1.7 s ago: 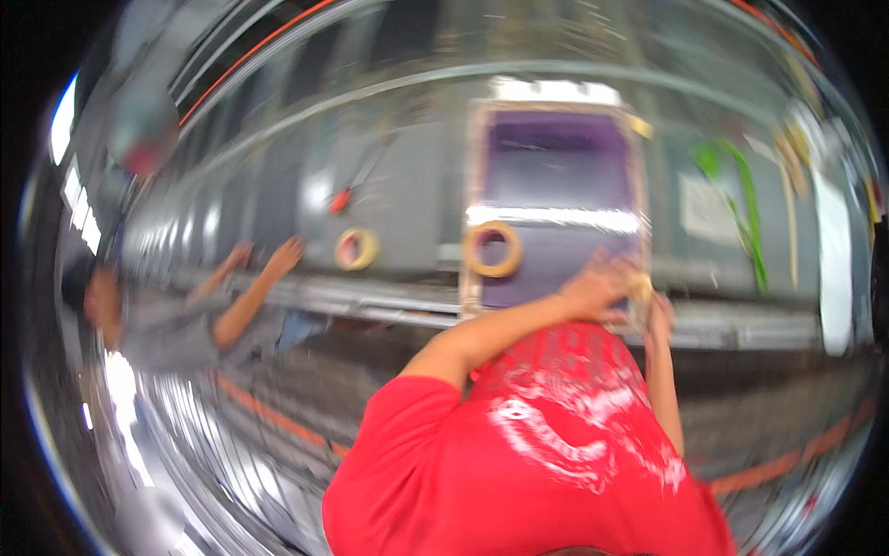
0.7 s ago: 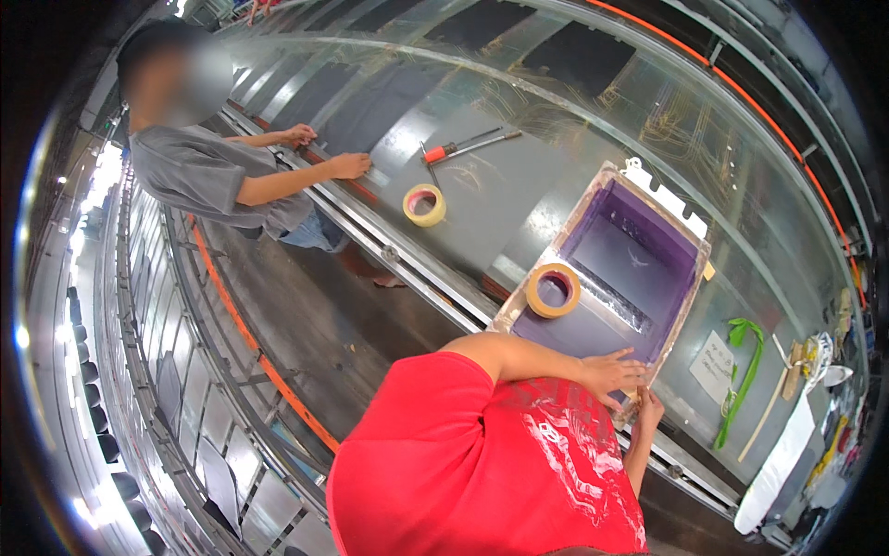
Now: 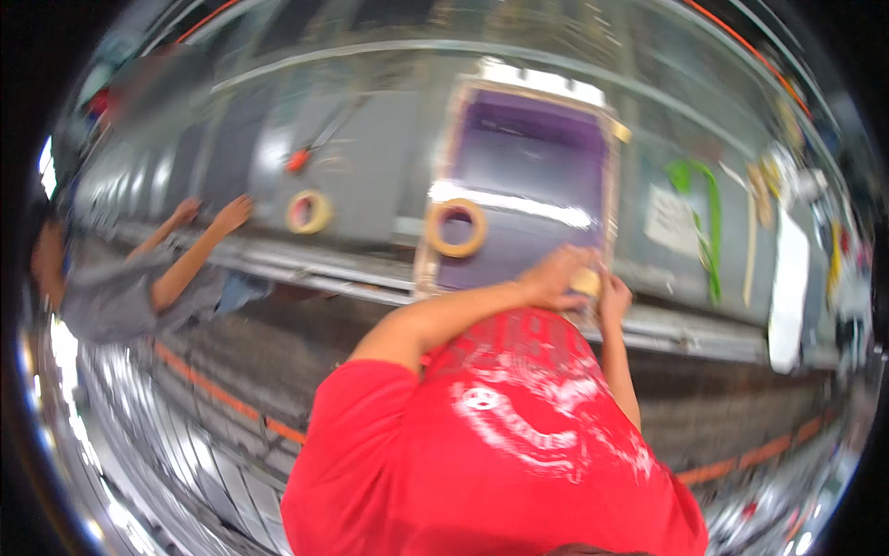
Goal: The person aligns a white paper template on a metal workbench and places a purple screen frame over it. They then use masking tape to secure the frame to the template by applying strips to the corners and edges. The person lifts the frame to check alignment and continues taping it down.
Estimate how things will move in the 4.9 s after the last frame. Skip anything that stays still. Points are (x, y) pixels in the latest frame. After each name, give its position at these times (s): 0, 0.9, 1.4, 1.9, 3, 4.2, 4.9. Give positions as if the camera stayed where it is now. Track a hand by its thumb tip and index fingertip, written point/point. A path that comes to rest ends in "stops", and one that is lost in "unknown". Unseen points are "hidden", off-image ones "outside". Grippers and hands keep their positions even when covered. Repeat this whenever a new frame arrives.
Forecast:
brown tape roll: (456, 228) (456, 228) (456, 228) (456, 242) (397, 254) (344, 222) (350, 204)
left hand: (584, 299)/(593, 256) (572, 257)/(570, 228) (535, 261)/(542, 240) (456, 271)/(453, 258) (400, 280)/(401, 260) (362, 219)/(364, 216) (370, 193)/(365, 181)
right hand: (600, 270)/(598, 278) (593, 292)/(591, 276) (613, 279)/(620, 269) (486, 274)/(493, 241) (420, 272)/(434, 245) (425, 237)/(429, 243) (436, 235)/(439, 240)

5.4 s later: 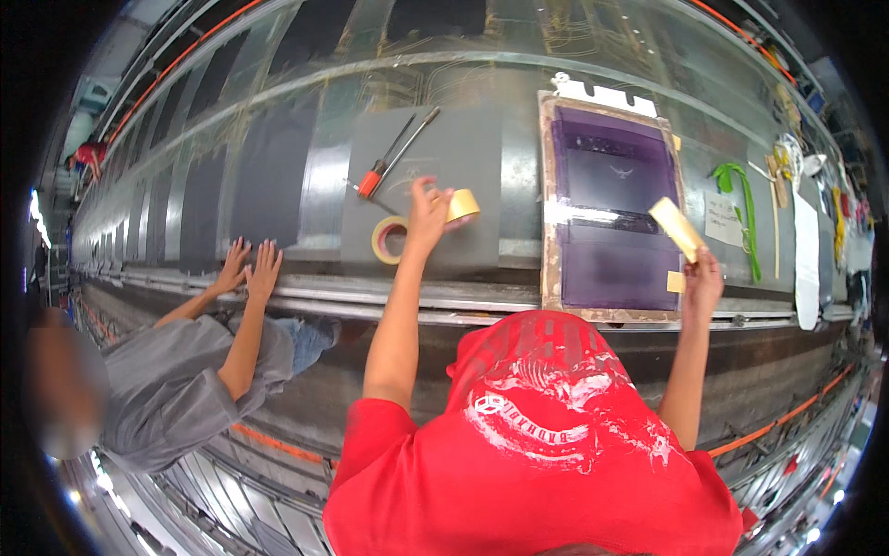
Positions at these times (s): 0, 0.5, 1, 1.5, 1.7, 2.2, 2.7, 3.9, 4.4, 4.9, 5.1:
brown tape roll: (460, 207) (488, 206) stops
yellow tape strip: (676, 228) (576, 257) (563, 268) (568, 272) (569, 271) (568, 271) (566, 281) (547, 233) (551, 246) (566, 272) (566, 277)
left hand: (455, 197)/(439, 184) (506, 241)/(503, 213) (560, 285)/(558, 241) (552, 304)/(564, 267) (548, 309)/(565, 272) (543, 310)/(563, 274) (546, 299)/(560, 288) (531, 243)/(505, 221) (535, 241)/(506, 211) (542, 276)/(535, 233) (549, 296)/(553, 277)
right hand: (700, 248)/(698, 247) (572, 275)/(578, 268) (572, 271)/(578, 257) (575, 273)/(595, 254) (576, 273)/(597, 252) (575, 275)/(597, 251) (589, 265)/(605, 252) (554, 248)/(552, 234) (560, 265)/(556, 226) (580, 281)/(578, 270) (581, 286)/(578, 273)

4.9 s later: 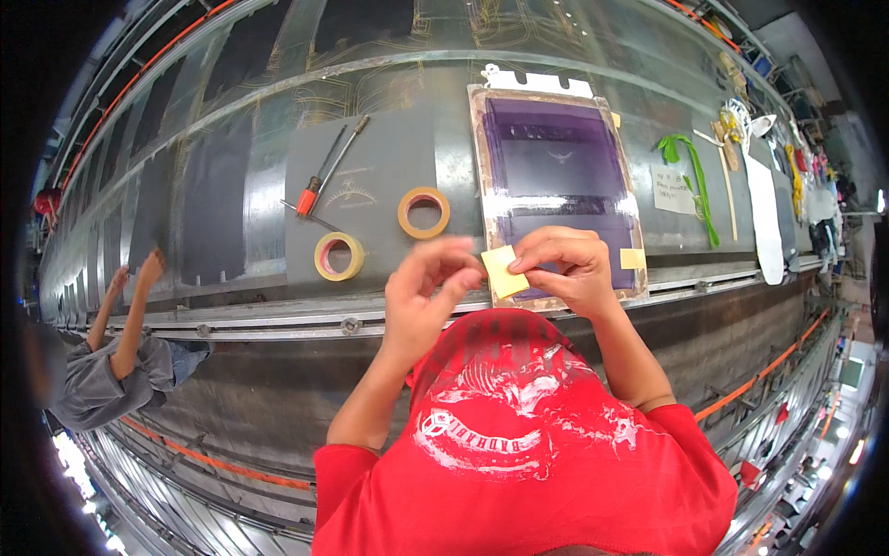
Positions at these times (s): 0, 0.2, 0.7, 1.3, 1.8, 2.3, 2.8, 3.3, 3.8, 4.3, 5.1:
yellow tape strip: (504, 271) (502, 277) (494, 269) (494, 264) (485, 263) (486, 263) (481, 273) (490, 297) (505, 269) (493, 257) (489, 236)
left hand: (479, 278)/(466, 236) (489, 298)/(488, 279) (485, 286)/(481, 271) (484, 279)/(480, 266) (481, 274)/(474, 269) (484, 273)/(467, 272) (468, 262)/(467, 264) (480, 280)/(478, 279) (483, 293)/(481, 274) (486, 285)/(480, 271) (474, 258)/(465, 223)
right hand: (520, 278)/(515, 267) (521, 283)/(515, 271) (515, 286)/(517, 275) (514, 281)/(513, 272) (508, 279)/(510, 272) (507, 268)/(505, 244) (492, 279)/(487, 272) (503, 298)/(498, 285) (514, 285)/(516, 273) (507, 284)/(511, 268) (496, 255)/(530, 240)

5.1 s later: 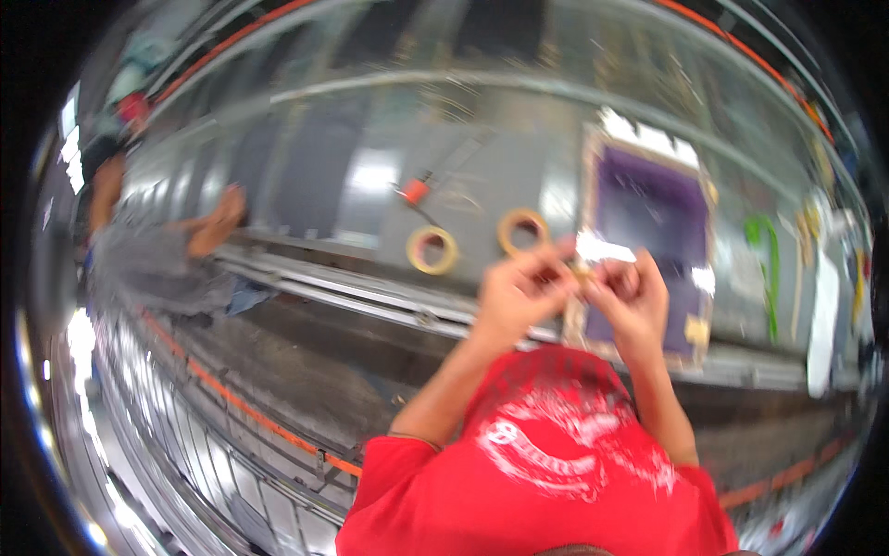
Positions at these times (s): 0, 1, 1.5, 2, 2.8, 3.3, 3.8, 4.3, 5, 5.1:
brown tape roll: (524, 232) (524, 232) (517, 235) (525, 269) (538, 311) (531, 313) (506, 291) (509, 288) (482, 246) (482, 246)
yellow tape strip: (581, 271) (524, 320) (490, 519) (527, 507) outside stops
yellow tape strip: hidden hidden hidden hidden hidden hidden (551, 298) (558, 301) (577, 302) (573, 306)
left hand: (570, 284)/(570, 252) (497, 332)/(488, 329) (445, 516)/(460, 510) outside (547, 351)/(531, 333) (541, 344)/(526, 323) (524, 299)/(514, 284) (528, 284)/(521, 279) (531, 279)/(522, 277) (540, 291)/(533, 294)
right hand: (590, 286)/(621, 281) (614, 266)/(612, 262) (526, 270)/(521, 238) (535, 294)/(541, 275) (567, 335)/(566, 302) (557, 327)/(558, 300) (591, 301)/(590, 294) (597, 303)/(592, 301) (618, 310)/(614, 306) (608, 312)/(606, 309)

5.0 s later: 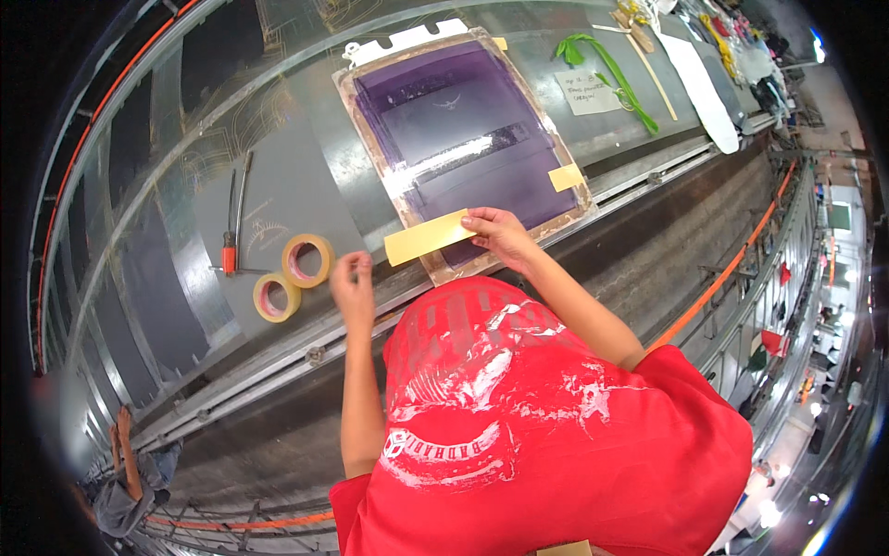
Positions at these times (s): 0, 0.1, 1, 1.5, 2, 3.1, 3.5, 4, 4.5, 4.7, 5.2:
yellow tape strip: (565, 549) (565, 549) (565, 549) (565, 549) (565, 549) (440, 271) (422, 229) (428, 242) (429, 243) (429, 244) hidden
yellow tape strip: (428, 238) (427, 244) (429, 241) (432, 242) (419, 248) (478, 205) (462, 212) (442, 220) (440, 230) (440, 230) (423, 242)
left hand: (369, 253)/(363, 255) (387, 255)/(385, 260) (405, 243)/(405, 250) (404, 242)/(405, 249) (401, 239)/(404, 241) (362, 550)/(383, 555) (420, 242)/(414, 243) (424, 261)/(427, 249) (424, 264)/(426, 248) (424, 262)/(425, 248) (422, 256)/(417, 243)
right hand: (471, 218)/(467, 215) (463, 226)/(461, 223) (458, 225)/(470, 193) (463, 221)/(478, 184) (430, 259)/(432, 239) (491, 206)/(487, 201) (466, 222)/(462, 233) (447, 235)/(448, 237) (443, 248)/(444, 244) (441, 250)/(444, 245) (444, 248)/(435, 239)

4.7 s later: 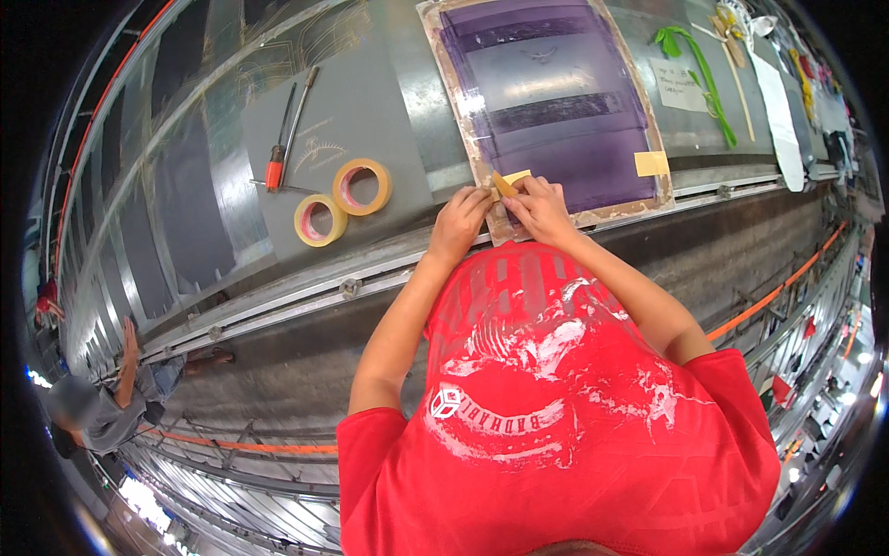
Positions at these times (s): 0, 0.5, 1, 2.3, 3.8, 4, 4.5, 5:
yellow tape strip: (508, 183) (488, 192) (478, 198) (500, 188) (509, 188) stops
left hand: (486, 213)/(490, 198) (484, 207)/(481, 192) (462, 195)/(473, 194) (471, 193)/(470, 195) (494, 182)/(486, 186) (497, 203)/(489, 193) (474, 192)/(483, 196) (490, 186)/(482, 182)
right hand: (507, 204)/(509, 199) (510, 203)/(502, 191) (499, 198)/(495, 190) (509, 167)/(515, 142) (659, 160)/(649, 168) (651, 169)/(644, 170) (657, 170)/(645, 169) (647, 153)/(642, 165)

